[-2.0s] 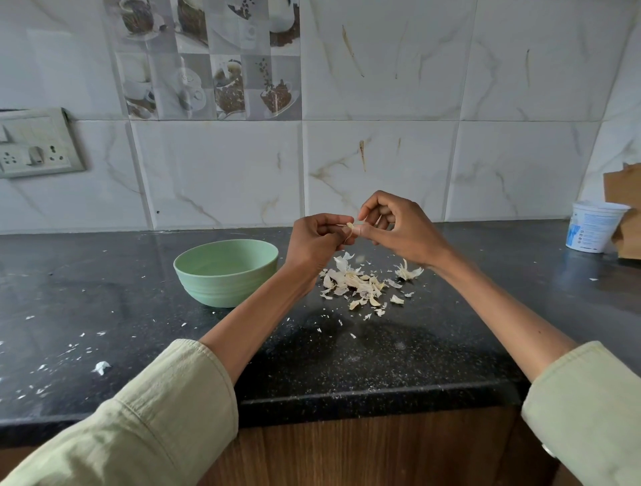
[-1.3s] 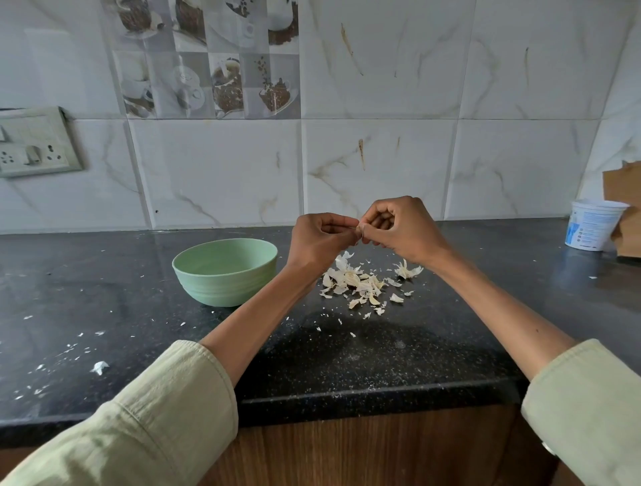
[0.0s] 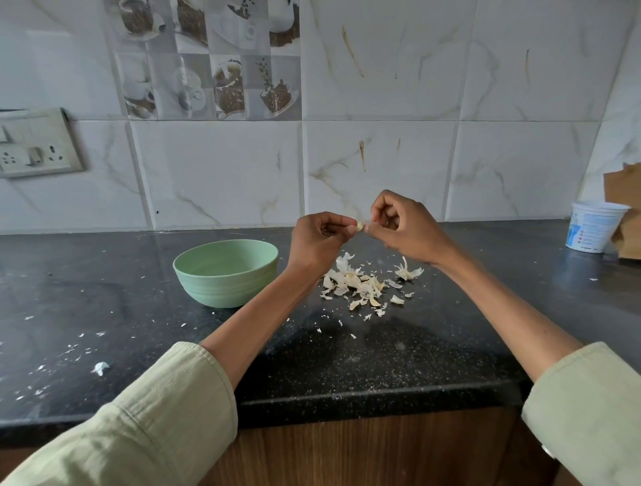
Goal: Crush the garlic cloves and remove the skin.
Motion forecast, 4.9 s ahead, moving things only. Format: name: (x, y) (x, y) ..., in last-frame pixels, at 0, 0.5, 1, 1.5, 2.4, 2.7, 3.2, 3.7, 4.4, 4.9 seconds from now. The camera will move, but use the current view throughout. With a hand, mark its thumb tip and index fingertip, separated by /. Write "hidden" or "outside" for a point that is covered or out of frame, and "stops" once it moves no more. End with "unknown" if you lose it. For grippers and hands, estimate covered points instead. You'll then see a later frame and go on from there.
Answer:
left hand: (353, 229)/(351, 226) (348, 220)/(353, 237) (345, 218)/(351, 241) (351, 214)/(358, 237) (350, 226)/(350, 228) (359, 227)/(353, 224) (353, 227)/(350, 226) (357, 231)/(353, 232) (356, 226)/(347, 220) (353, 229)/(353, 228)
right hand: (367, 227)/(374, 224) (355, 225)/(362, 228) (358, 221)/(358, 226) (364, 216)/(357, 222) (361, 235)/(361, 226) (362, 229)/(361, 222) (361, 228)/(360, 221) (361, 231)/(364, 226) (361, 225)/(359, 221) (356, 231)/(359, 234)

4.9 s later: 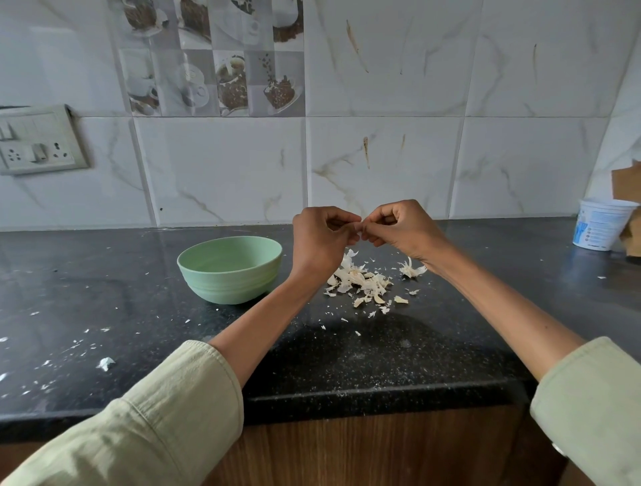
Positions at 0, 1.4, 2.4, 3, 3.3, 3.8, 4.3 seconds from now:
small garlic clove: hidden hidden hidden hidden (365, 274) (376, 256) (381, 224)
left hand: (357, 226)/(357, 225) (360, 223)/(358, 222) (337, 222)/(347, 230) (277, 228)/(284, 229) (302, 229)/(306, 232) (349, 251)/(359, 251) (343, 254)/(358, 253)
right hand: (360, 227)/(363, 231) (360, 227)/(369, 229) (363, 250)/(381, 261) (365, 270)/(365, 269) (366, 275)/(365, 271) (376, 258)/(378, 254) (399, 224)/(387, 226)

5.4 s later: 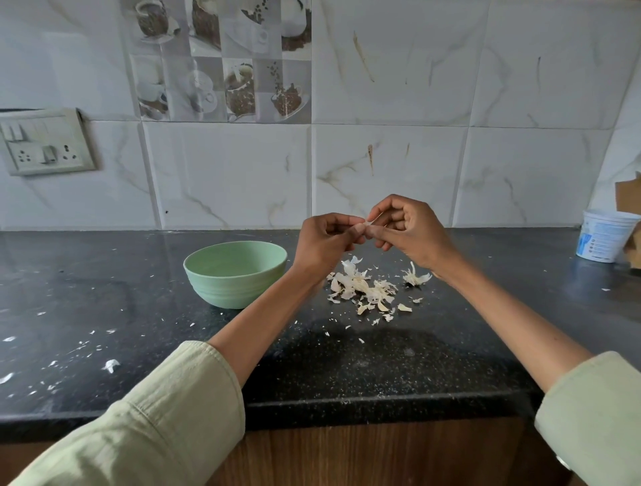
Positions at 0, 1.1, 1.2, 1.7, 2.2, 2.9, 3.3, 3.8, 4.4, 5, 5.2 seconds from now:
left hand: (363, 228)/(362, 228) (358, 231)/(359, 231) (356, 228)/(357, 228) (358, 230)/(358, 223) (355, 231)/(355, 223) (355, 225)/(355, 231) (367, 225)/(365, 242) (359, 218)/(361, 238) (361, 231)/(363, 231) (364, 219)/(361, 231) (353, 224)/(354, 234)
right hand: (367, 230)/(373, 221) (365, 235)/(369, 232) (366, 237)/(370, 235) (365, 247)/(378, 242) (362, 227)/(363, 239) (366, 228)/(367, 240) (371, 225)/(373, 241) (369, 214)/(375, 236) (373, 213)/(380, 235) (374, 217)/(378, 241) (365, 220)/(365, 245)

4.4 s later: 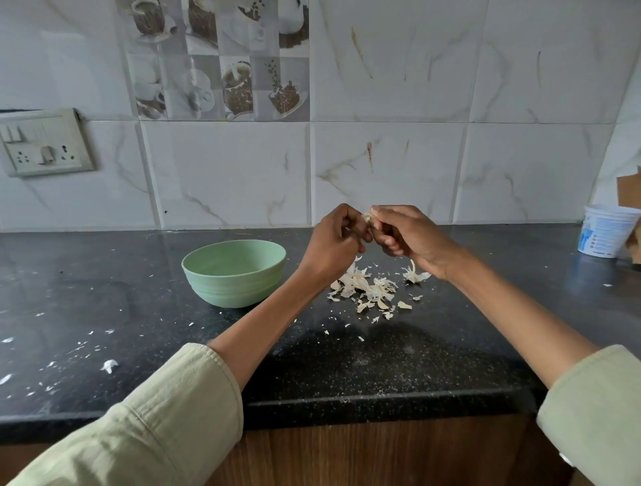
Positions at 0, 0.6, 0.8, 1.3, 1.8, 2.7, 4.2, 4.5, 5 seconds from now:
left hand: (360, 229)/(362, 228) (363, 217)/(360, 228) (352, 222)/(353, 231) (360, 224)/(357, 234) (362, 228)/(365, 239) (362, 221)/(361, 228) (369, 240)/(364, 237) (372, 228)/(366, 218) (280, 226)/(281, 235)
right hand: (372, 211)/(379, 232) (373, 214)/(378, 239) (364, 218)/(364, 243) (372, 221)/(377, 243) (377, 218)/(384, 241) (368, 222)/(369, 220) (377, 219)/(376, 214) (370, 234)/(371, 225) (362, 263)/(374, 262)

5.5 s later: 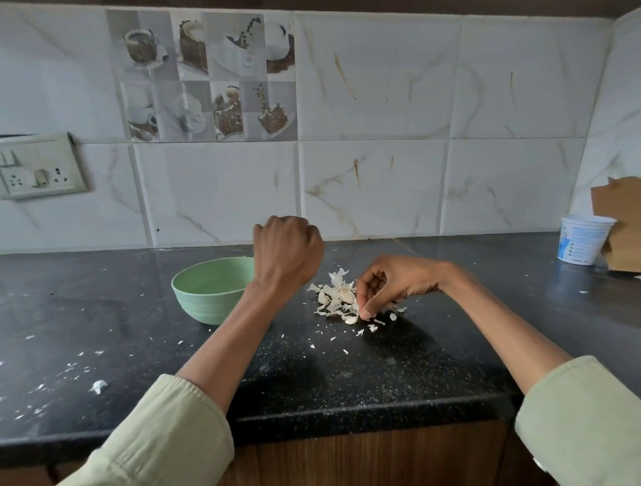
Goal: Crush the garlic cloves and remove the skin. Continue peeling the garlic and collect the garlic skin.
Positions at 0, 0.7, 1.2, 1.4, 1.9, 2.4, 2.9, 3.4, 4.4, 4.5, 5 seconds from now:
small garlic clove: (363, 318) (362, 269) (353, 260) (354, 260) (355, 259) (353, 251) (351, 242) stops
left hand: (302, 230)/(297, 252) (334, 259)/(345, 265) (356, 265)/(359, 267) (361, 263)/(356, 269) (351, 258)/(349, 267) (339, 261)/(348, 264) (355, 248)/(349, 245) (351, 243)/(348, 244) (342, 241)/(344, 243) (342, 241)/(343, 245) (347, 247)/(349, 253)
right hand: (360, 314)/(359, 309) (365, 271)/(370, 267) (355, 258)/(359, 261) (353, 261)/(359, 257) (359, 265)/(361, 259) (367, 277)/(366, 275) (358, 244)/(358, 237) (355, 242)/(355, 236) (348, 246)/(356, 244) stops

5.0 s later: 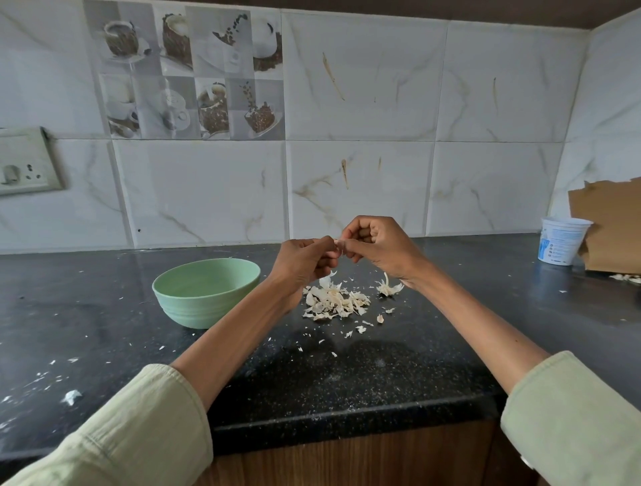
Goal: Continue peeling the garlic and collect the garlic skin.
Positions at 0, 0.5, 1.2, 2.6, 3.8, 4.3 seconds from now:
left hand: (335, 248)/(338, 254) (334, 253)/(334, 259) (331, 237)/(330, 244) (338, 248)/(336, 244) (329, 238)/(329, 235) (332, 236)/(333, 247)

